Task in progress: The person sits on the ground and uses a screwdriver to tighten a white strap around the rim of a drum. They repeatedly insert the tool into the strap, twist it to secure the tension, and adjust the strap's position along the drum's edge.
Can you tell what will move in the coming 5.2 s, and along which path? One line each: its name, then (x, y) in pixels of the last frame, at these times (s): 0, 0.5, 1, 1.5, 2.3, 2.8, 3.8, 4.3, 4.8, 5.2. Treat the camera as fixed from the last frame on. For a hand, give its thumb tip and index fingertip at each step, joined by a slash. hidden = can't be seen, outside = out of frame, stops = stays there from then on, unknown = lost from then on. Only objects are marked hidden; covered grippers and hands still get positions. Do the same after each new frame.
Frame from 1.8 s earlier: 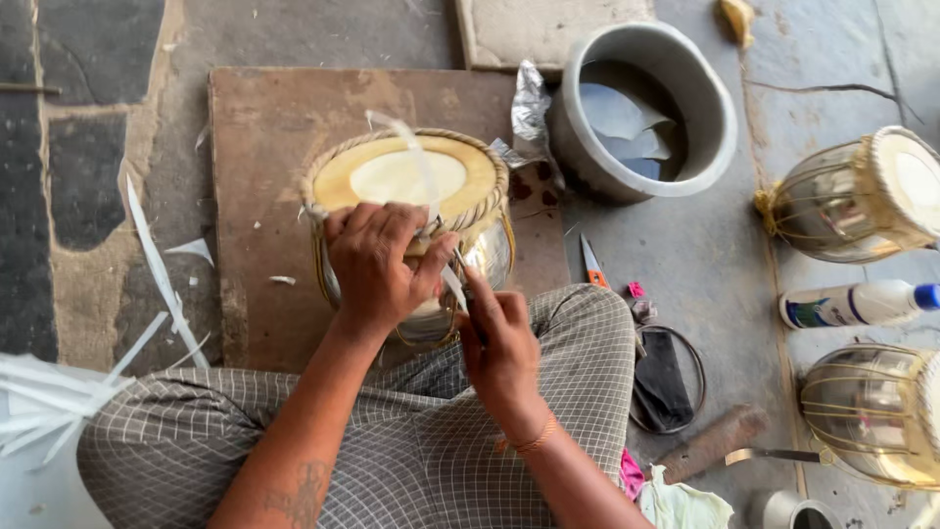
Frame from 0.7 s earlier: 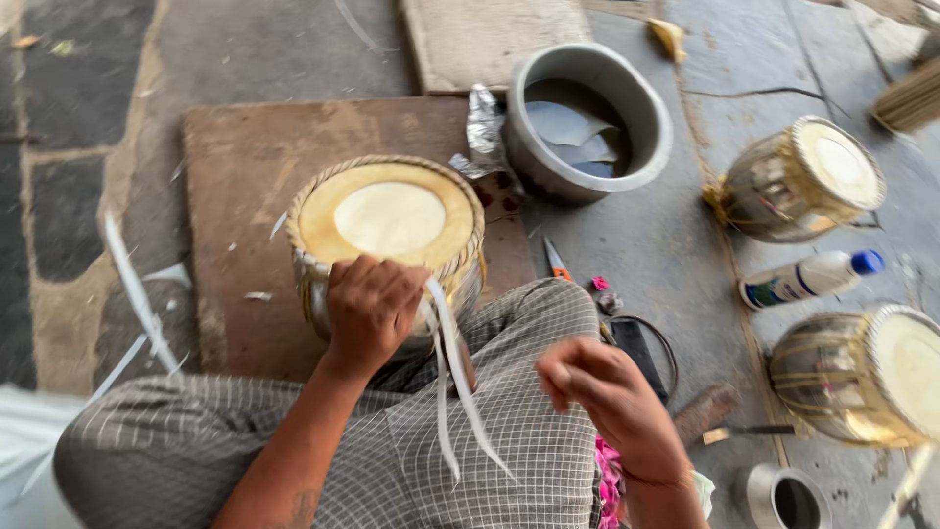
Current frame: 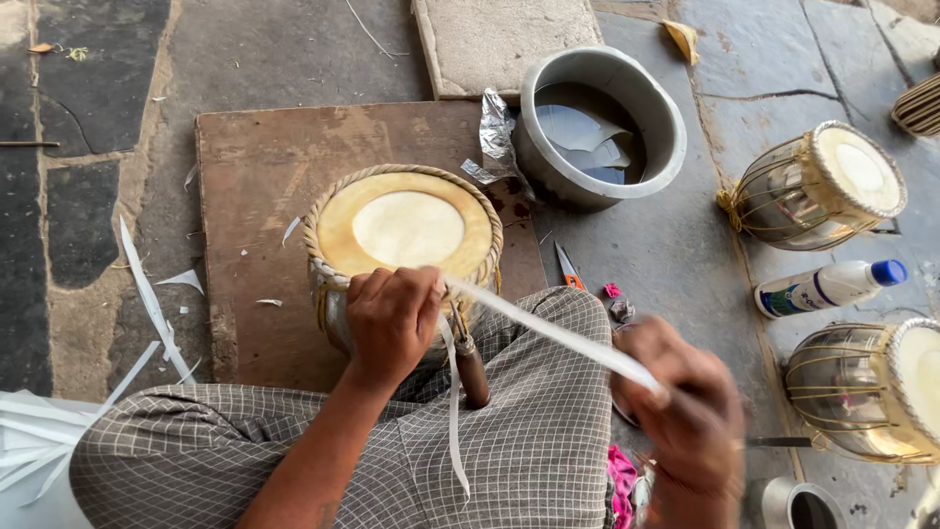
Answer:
metal drum with cream head and braided rim: (404, 250) (403, 248) (395, 253) (394, 254) (370, 248) (398, 249) (382, 242) (390, 246) (405, 248) (403, 257)
wooden-handled screwdriver: (468, 360) (468, 360) (461, 345) (460, 348) (499, 460) outside stops
white strap: (551, 332) (420, 277) (393, 250) (403, 262) (380, 219) (426, 261) (461, 300) (473, 389) (499, 407) (494, 429)
left hand: (440, 279)/(431, 273) (459, 301)/(448, 283) (434, 280)/(417, 282) (441, 284)/(421, 286) (394, 260)/(385, 250) (443, 298)/(439, 282) (411, 276)/(403, 273) (425, 291)/(408, 273) (440, 298)/(429, 298) (436, 315)/(421, 300)
right hand: (658, 397)/(648, 407) (464, 303)/(458, 293) (452, 373)/(470, 331) (445, 371)/(465, 338) outside (435, 304)/(453, 302) (498, 346)/(499, 346) (445, 330)/(469, 322) (445, 328)/(467, 329) (426, 359)/(455, 361)

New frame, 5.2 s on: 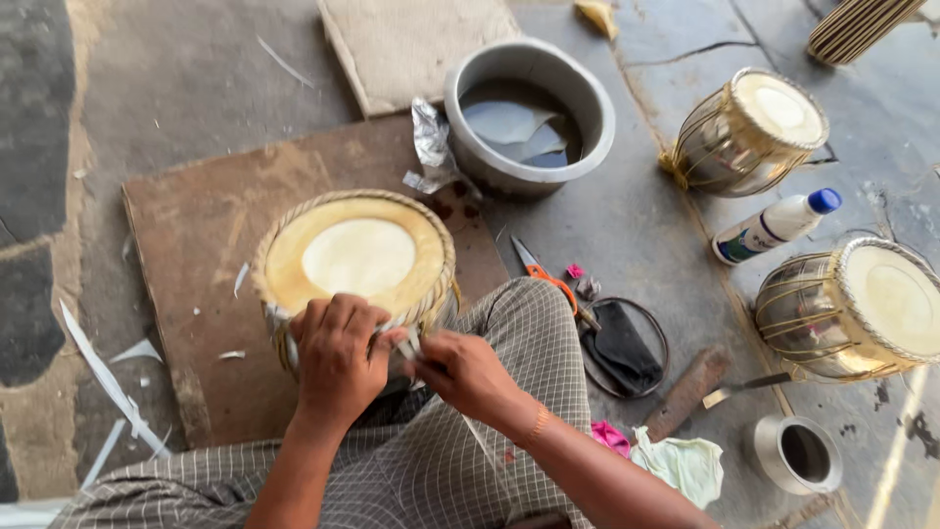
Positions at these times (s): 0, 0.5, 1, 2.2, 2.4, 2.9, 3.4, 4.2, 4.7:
metal drum with cream head and braided rim: (358, 279) (356, 287) (342, 294) (335, 295) (347, 293) (354, 283) stops
wooden-handled screwdriver: (543, 522) outside (671, 415) (355, 299) (362, 304) (361, 296) stops
white strap: (473, 433) (416, 444) (416, 444) (416, 444) (416, 444) (416, 444) (416, 444) (419, 397) (422, 485)
white strap: (379, 410) (379, 410) (379, 410) (379, 410) (379, 410) (379, 410) (384, 399) (324, 506) (375, 507)
left hand: (402, 330)/(383, 319) (412, 367)/(399, 357) (384, 346)/(374, 340) (366, 360)/(358, 338) (363, 351)/(356, 334) (366, 378)/(358, 379) (393, 416)/(395, 428) (408, 439)/(416, 417) (384, 445)/(381, 435)
right hand: (404, 375)/(435, 370) outside/(529, 528) (778, 411)/(704, 376) (331, 266)/(343, 253) (328, 258)/(333, 242) (399, 279)/(406, 261) (398, 449)/(393, 432) (433, 441)/(428, 431) (378, 419)/(376, 421)

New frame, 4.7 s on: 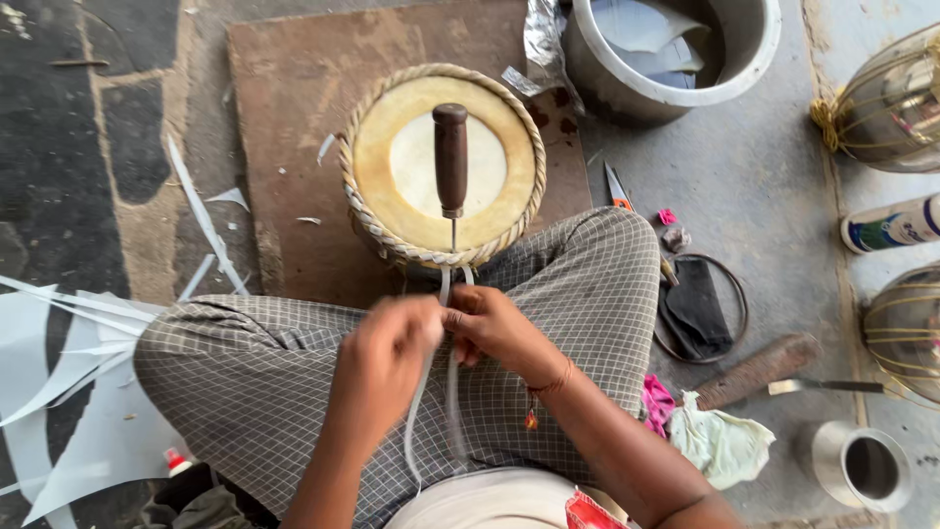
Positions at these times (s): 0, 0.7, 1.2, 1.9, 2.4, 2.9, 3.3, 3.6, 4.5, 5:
wooden-handled screwdriver: (451, 176) (451, 176) (451, 176) (431, 166) (441, 186) (444, 189) (448, 186) (430, 169) (528, 427) (528, 427)
white strap: (421, 385) (420, 331) (448, 343) (422, 343) (421, 348) (418, 343) (438, 332) (432, 334) (440, 308) (508, 146)
left hand: (440, 333)/(438, 324) (416, 313)/(436, 303) (473, 349)/(472, 329) (421, 296)/(425, 285) (418, 298)/(420, 291) (428, 297)/(431, 291) (444, 283)/(425, 268) (448, 288)/(455, 270) (441, 265)/(438, 247) (437, 267)/(439, 251)
right hand: (436, 311)/(432, 313) (528, 346)/(519, 333) (481, 342)/(473, 320) (392, 126)/(397, 96) (409, 134)/(410, 120) (415, 134)/(416, 124) (423, 137)/(420, 115) (424, 150)/(435, 104) (464, 267)/(467, 238) (552, 93)/(568, 81)

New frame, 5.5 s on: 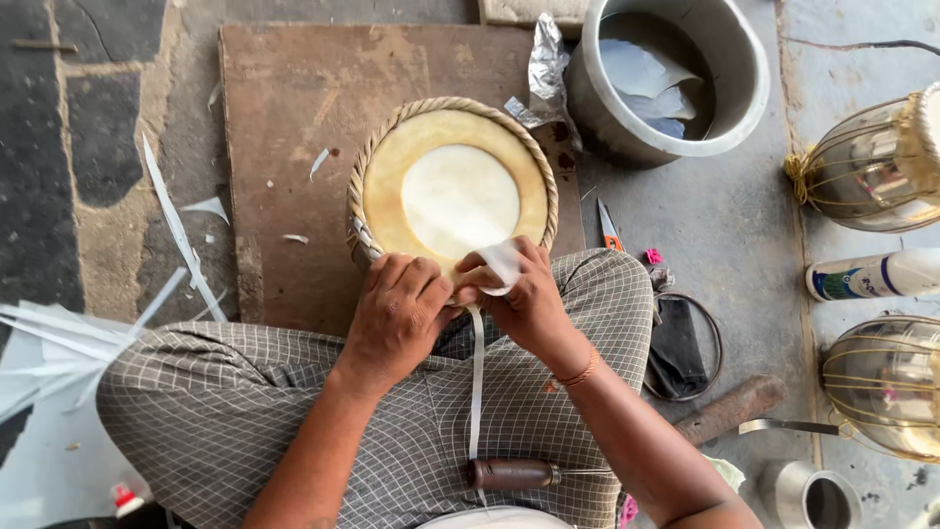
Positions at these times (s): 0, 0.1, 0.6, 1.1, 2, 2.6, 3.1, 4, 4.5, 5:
wooden-handled screwdriver: (532, 475) (532, 475) (532, 475) (651, 259) (472, 206) stops
white strap: (477, 394) (477, 394) (477, 394) (477, 394) (477, 394) (477, 394) (460, 359) (434, 369) (452, 356) (422, 350)
white strap: (499, 269) (511, 308) (486, 144) stops
left hand: (456, 307)/(450, 285) (458, 311)/(449, 291) (463, 309)/(448, 287) (479, 275)/(463, 275) (463, 271)/(453, 273) (442, 264)/(433, 256) (438, 332)/(438, 340) (428, 386)/(433, 361) (421, 367)/(424, 358) (405, 311)/(405, 309)
right hand: (466, 295)/(470, 279) (466, 286)/(468, 278) (518, 386)/(517, 377) (617, 274)/(620, 241) (447, 191)/(464, 161) (496, 203)/(502, 175) (451, 376)/(445, 363) (459, 389)/(451, 373) (433, 362)/(435, 362) (395, 400)/(411, 400)

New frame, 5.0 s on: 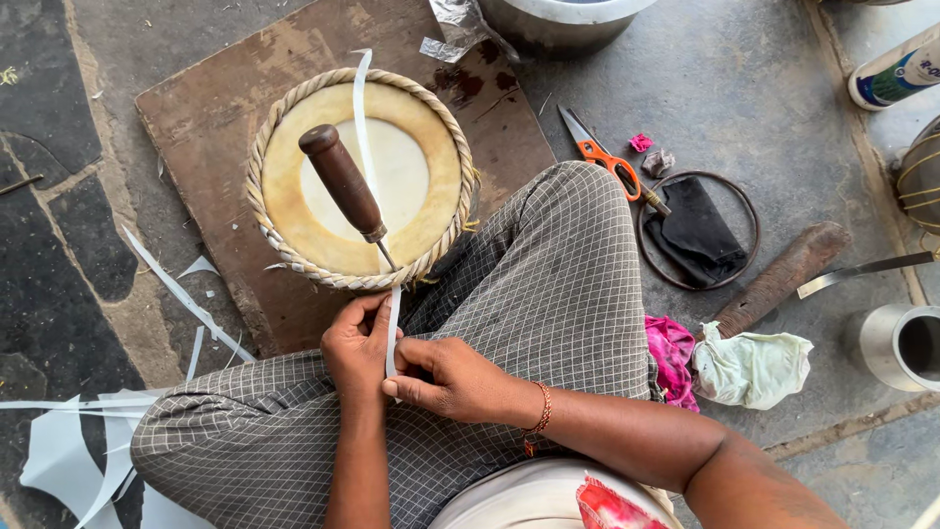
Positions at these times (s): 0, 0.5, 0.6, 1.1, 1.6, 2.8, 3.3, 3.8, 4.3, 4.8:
wooden-handled screwdriver: (351, 197) (351, 197) (351, 197) (357, 190) (334, 174) (522, 449) (522, 449) (522, 449) (503, 381) (476, 284)
white strap: (392, 338) (399, 338) (406, 341) (415, 335) (406, 334) (365, 310) (387, 234) (394, 211) (357, 161) (357, 161)
left hand: (389, 300)/(391, 297) (402, 295)/(403, 289) (402, 296)/(402, 290) (400, 290)/(396, 285) (414, 285)/(421, 264) (408, 269)/(395, 258) (416, 263)/(397, 249) (428, 270)/(405, 254) (436, 267)/(413, 239) (439, 274)/(422, 245)
right hand: (389, 390)/(411, 383) (397, 389)/(416, 364) (400, 345)/(417, 321) (305, 152)/(304, 127) (316, 161)/(325, 128) (451, 138)/(444, 153) (424, 252)/(430, 223) (419, 189)/(428, 184) (517, 433)/(498, 428) (463, 328)/(428, 249)

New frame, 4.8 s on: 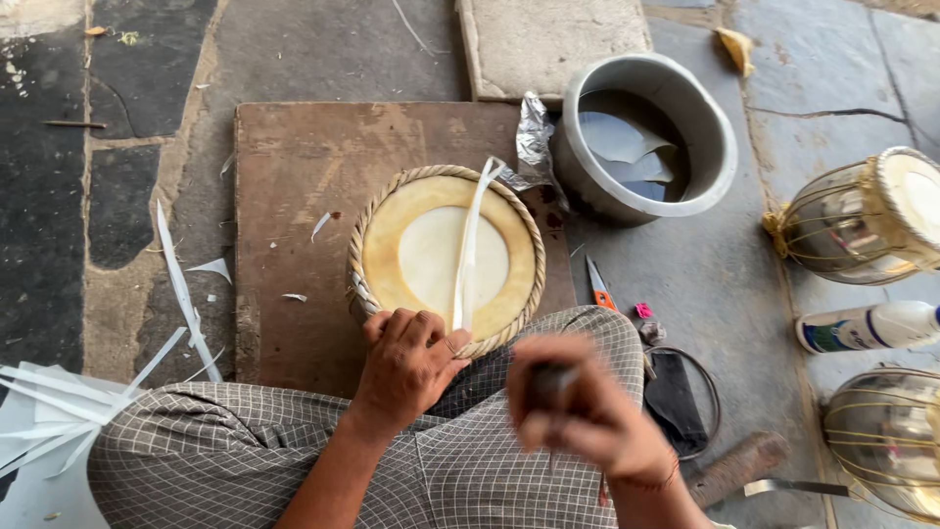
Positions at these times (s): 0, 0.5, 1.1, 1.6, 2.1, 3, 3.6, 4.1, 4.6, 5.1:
wooden-handled screwdriver: (551, 394) (544, 283) (506, 259) (549, 348) (554, 374) (482, 414) (486, 420) (506, 448) (506, 448) (493, 430)
white strap: (470, 253) (470, 253) (470, 253) (470, 253) (470, 253) (470, 253) (443, 295) (506, 382) (503, 385) (459, 323)
left hand: (467, 366)/(468, 336) (471, 384)/(472, 354) (475, 381)/(472, 356) (474, 385)/(463, 367) (477, 384)/(462, 370) (459, 355)/(455, 341) (444, 279)/(436, 278) (448, 335)/(453, 328) (527, 446)/(511, 423) (468, 333)/(453, 333)
right hand: (528, 429)/(521, 349) (576, 264)/(608, 226) (559, 246)/(528, 222) (570, 374)/(562, 353) (573, 412)/(537, 368) (487, 424)/(481, 386) (481, 426)/(474, 382) (498, 409)/(480, 410) (530, 444)/(522, 426) (482, 434)/(501, 371)

